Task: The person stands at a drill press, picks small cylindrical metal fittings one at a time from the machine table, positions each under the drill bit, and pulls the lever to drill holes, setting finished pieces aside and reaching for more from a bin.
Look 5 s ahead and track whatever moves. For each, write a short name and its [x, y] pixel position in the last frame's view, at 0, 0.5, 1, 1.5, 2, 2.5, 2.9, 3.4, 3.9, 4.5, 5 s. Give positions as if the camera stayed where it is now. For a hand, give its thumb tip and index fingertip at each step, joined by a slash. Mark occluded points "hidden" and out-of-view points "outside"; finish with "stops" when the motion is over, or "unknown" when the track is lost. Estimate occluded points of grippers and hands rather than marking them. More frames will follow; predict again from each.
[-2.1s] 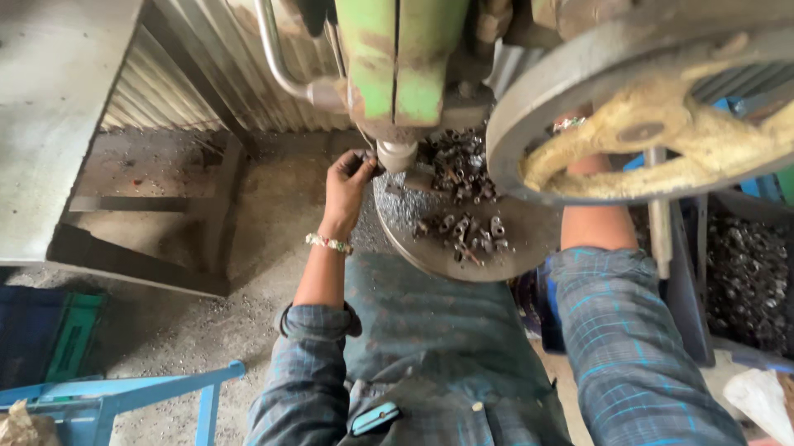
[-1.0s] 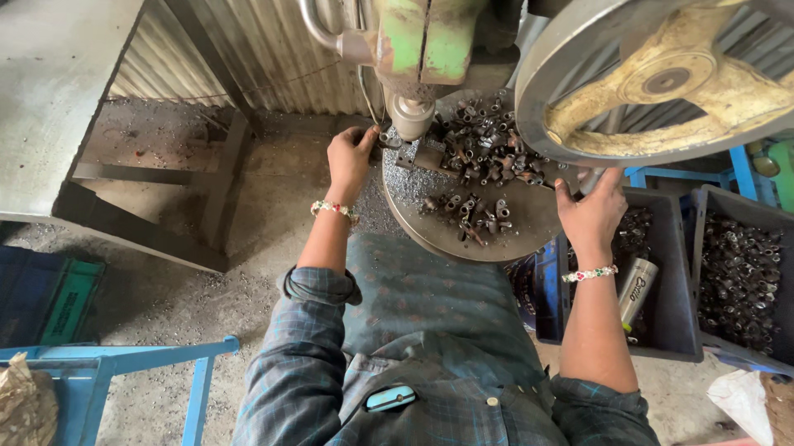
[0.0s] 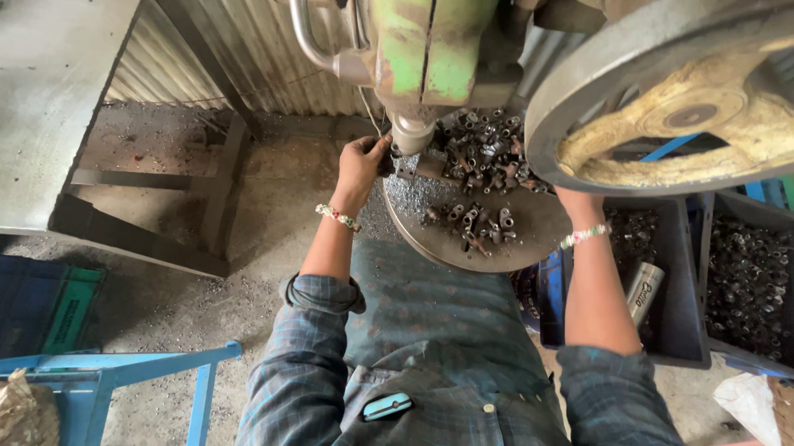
steel drill press feed lever: [627, 142] [721, 209] [620, 127] [622, 127] [633, 130] [631, 129] [634, 131] [636, 139] [634, 144] [628, 148] [632, 138]
small cylindrical metal fitting: [388, 155] [387, 150] [447, 211] hidden hidden hidden hidden hidden hidden hidden hidden
left hand: [388, 137]/[391, 146] [380, 126]/[383, 135] [452, 209]/[442, 208] [426, 191]/[381, 155] [440, 192]/[408, 148] [431, 183]/[403, 146] [419, 146]/[402, 114] [400, 114]/[408, 118] [401, 192]/[392, 176] [473, 171]/[472, 161] [483, 180]/[475, 173]
right hand: [550, 150]/[581, 126] [560, 99]/[591, 83] [561, 171]/[596, 160] [571, 177]/[607, 172] [578, 189]/[618, 190] [577, 188]/[619, 189] [580, 191]/[621, 191] [581, 193]/[623, 195] [580, 194]/[622, 196] [576, 192]/[617, 192] [578, 191]/[619, 190]

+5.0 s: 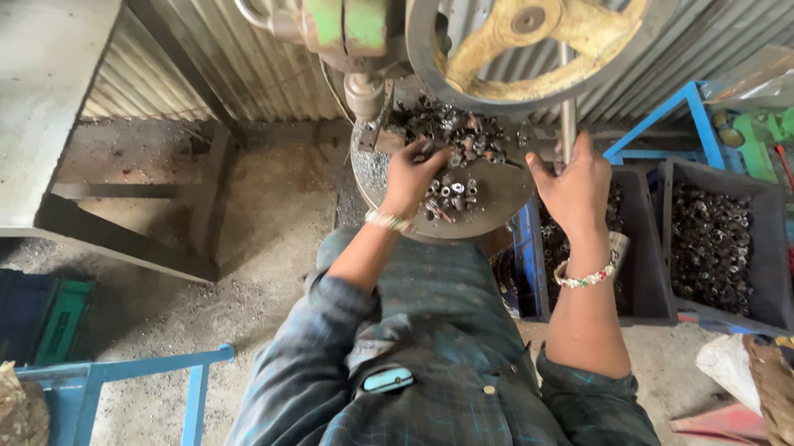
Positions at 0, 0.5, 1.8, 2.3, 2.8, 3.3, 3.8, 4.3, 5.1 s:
steel drill press feed lever: [568, 102] [575, 104] [642, 169] [560, 96] [559, 103] [616, 179] [557, 97] [547, 111] [545, 108]
small cylindrical metal fitting: [431, 149] [356, 133] [355, 128] [350, 133] [358, 139] [356, 140] [321, 142] [423, 194] hidden
left hand: [443, 155]/[437, 150] [352, 124]/[349, 123] [353, 128]/[355, 126] [338, 123]/[341, 136] [353, 124]/[354, 132] [352, 121]/[355, 127] [310, 141]/[312, 149] [430, 201]/[423, 188] [455, 152]/[450, 146]
right hand: [526, 156]/[562, 151] [532, 158]/[569, 155] [502, 59]/[538, 38] [515, 151]/[556, 129] [514, 149]/[547, 131] [515, 50]/[564, 21] [515, 149]/[564, 124] [510, 149]/[558, 119] [510, 149]/[557, 119]

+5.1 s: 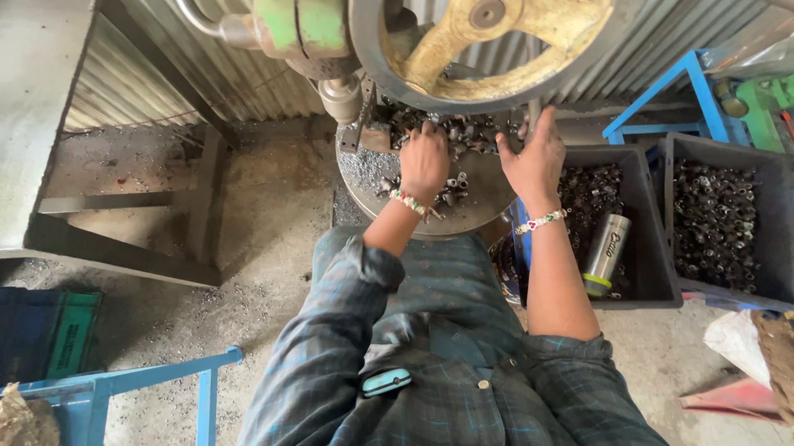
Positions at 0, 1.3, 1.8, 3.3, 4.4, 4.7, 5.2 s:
steel drill press feed lever: [535, 93] [545, 85] [560, 117] [533, 68] [536, 65] [542, 66] [544, 79]
small cylindrical metal fitting: hidden [338, 128] [336, 137] [406, 172] hidden hidden hidden
small cylindrical metal fitting: hidden hidden hidden hidden [329, 158] [341, 132] [343, 127]
left hand: [444, 144]/[439, 138] [329, 120]/[332, 118] [325, 134]/[324, 133] [415, 172]/[405, 164] [316, 152]/[318, 146] [325, 138]/[323, 129] [344, 125]/[345, 119]
right hand: [500, 137]/[548, 103] [501, 129]/[529, 108] [498, 120]/[534, 87] [493, 116]/[526, 93] [494, 113]/[527, 91] [500, 116]/[527, 96] [503, 122]/[514, 104]

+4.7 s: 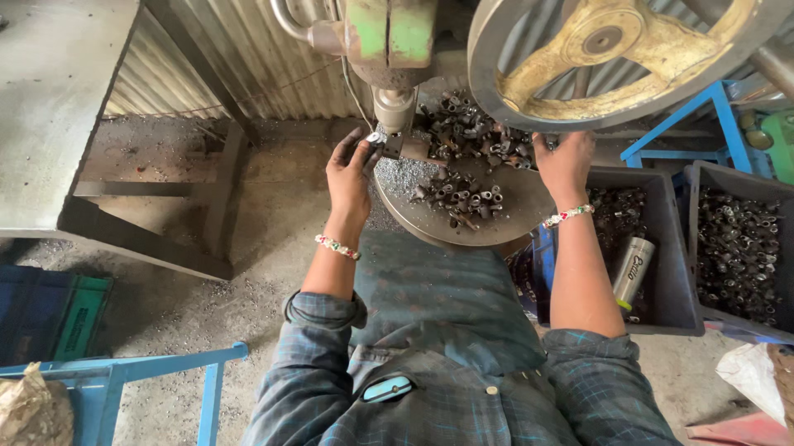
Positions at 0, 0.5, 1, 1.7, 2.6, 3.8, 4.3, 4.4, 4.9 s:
steel drill press feed lever: [581, 87] [582, 100] [748, 169] [587, 96] [579, 110] [581, 114] [573, 114] [573, 117] [582, 113]
small cylindrical metal fitting: [376, 138] [378, 133] [377, 137] [360, 128] [375, 136] [412, 189] hidden hidden hidden
left hand: [360, 142]/[359, 133] [380, 131]/[381, 125] [374, 130]/[378, 130] [346, 113]/[350, 124] [377, 122]/[383, 132] [418, 188]/[408, 188] [433, 156]/[430, 150] [434, 154]/[431, 150] [406, 164]/[403, 157]
right hand: [534, 133]/[563, 115] [536, 139]/[549, 122] [527, 106]/[582, 75] [536, 146]/[582, 125] [530, 133]/[566, 110] [541, 158]/[590, 132] stops

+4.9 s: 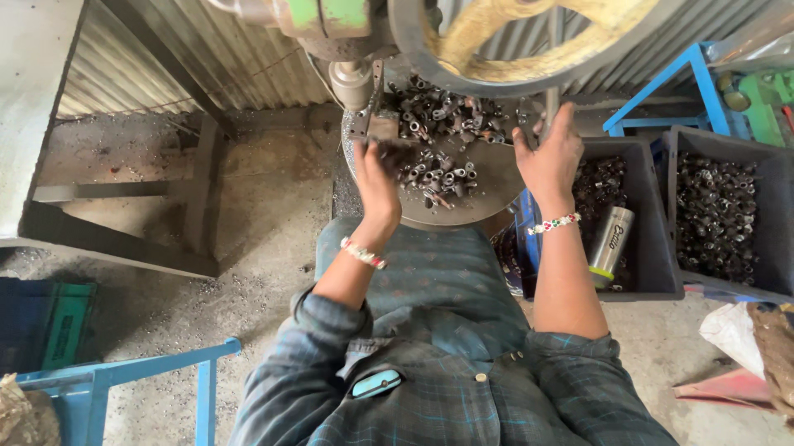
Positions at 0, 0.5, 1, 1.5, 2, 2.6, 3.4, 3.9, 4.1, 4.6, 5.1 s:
steel drill press feed lever: [553, 81] [564, 68] [565, 71] [564, 87] [710, 144] [561, 77] [687, 167] [645, 133] [561, 72] [561, 88] [560, 84]
small cylindrical metal fitting: [395, 151] [334, 119] [339, 109] [346, 119] [346, 122] [327, 121] [345, 128] [343, 127] [298, 107] [399, 162] hidden
left hand: [376, 144]/[374, 137] [339, 124]/[328, 111] [349, 111]/[336, 104] [341, 119]/[346, 112] [341, 114]/[344, 113] [317, 112]/[320, 118] [342, 111]/[344, 121] [342, 96]/[344, 104] [278, 96]/[286, 109] [406, 166]/[399, 159] [595, 136]/[553, 82]
right hand: [516, 131]/[560, 104] [521, 129]/[558, 112] [521, 129]/[556, 109] [520, 129]/[536, 122] [509, 80]/[535, 52] [515, 123]/[543, 100] [499, 74]/[537, 55] [489, 21]/outside [516, 120]/[567, 86] [526, 146]/[573, 118] [527, 150]/[565, 120]

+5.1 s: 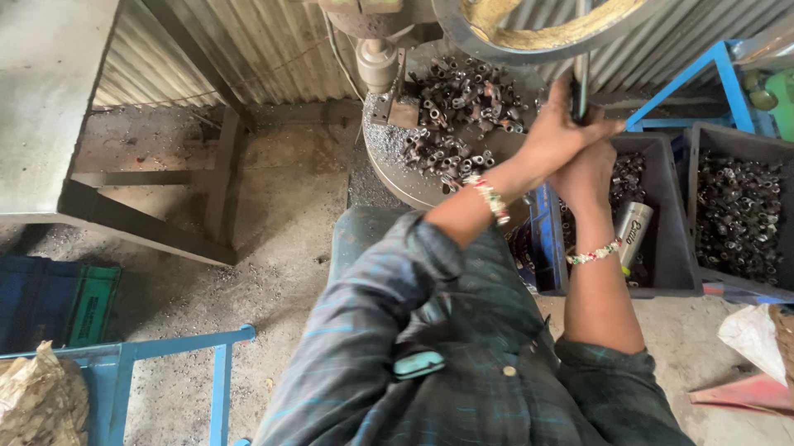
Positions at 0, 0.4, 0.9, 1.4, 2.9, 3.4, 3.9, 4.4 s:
steel drill press feed lever: [581, 74] [582, 60] [583, 69] [583, 73] [580, 69] [578, 74] [571, 83] [561, 83]
handful of dark metal fittings: [444, 159] [444, 159] [438, 151] [446, 158] [438, 155] [446, 146] [591, 219] hidden
left hand: [614, 125]/[574, 73] [611, 120]/[586, 83] [599, 124]/[590, 89] [599, 127]/[586, 90] [592, 127]/[575, 87] [593, 128]/[581, 90] [588, 135]/[570, 92] [585, 134]/[570, 102]
right hand: [545, 140]/[584, 111] [465, 180]/[494, 142] [401, 176]/[404, 152] [427, 198]/[423, 151] [420, 168]/[412, 132] [434, 173]/[428, 139] [571, 237]/[580, 212] [707, 164]/[755, 132]

